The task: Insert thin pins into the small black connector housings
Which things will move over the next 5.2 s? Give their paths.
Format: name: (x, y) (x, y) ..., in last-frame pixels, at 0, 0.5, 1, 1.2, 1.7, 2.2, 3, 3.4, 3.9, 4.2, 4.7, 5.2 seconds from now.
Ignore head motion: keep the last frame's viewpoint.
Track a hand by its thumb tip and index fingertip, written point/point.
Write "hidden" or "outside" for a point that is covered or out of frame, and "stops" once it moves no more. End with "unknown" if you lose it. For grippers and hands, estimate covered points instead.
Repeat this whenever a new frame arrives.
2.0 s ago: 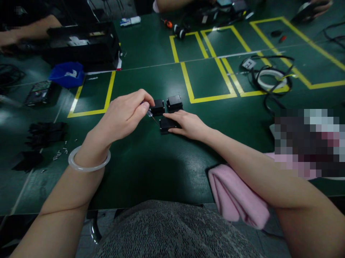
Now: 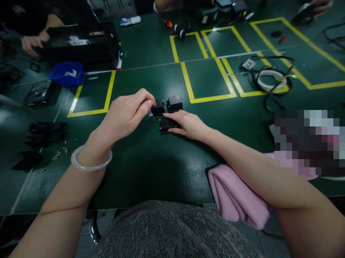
left hand: (151, 102)/(154, 106) (151, 99)/(153, 108) (152, 103)/(156, 110) (152, 105)/(156, 111) (150, 104)/(154, 107) (149, 102)/(155, 103) (149, 102)/(150, 107) (150, 103)/(154, 105) (148, 103)/(152, 109) (151, 101)/(150, 112) (149, 101)/(153, 106) (149, 100)/(152, 103)

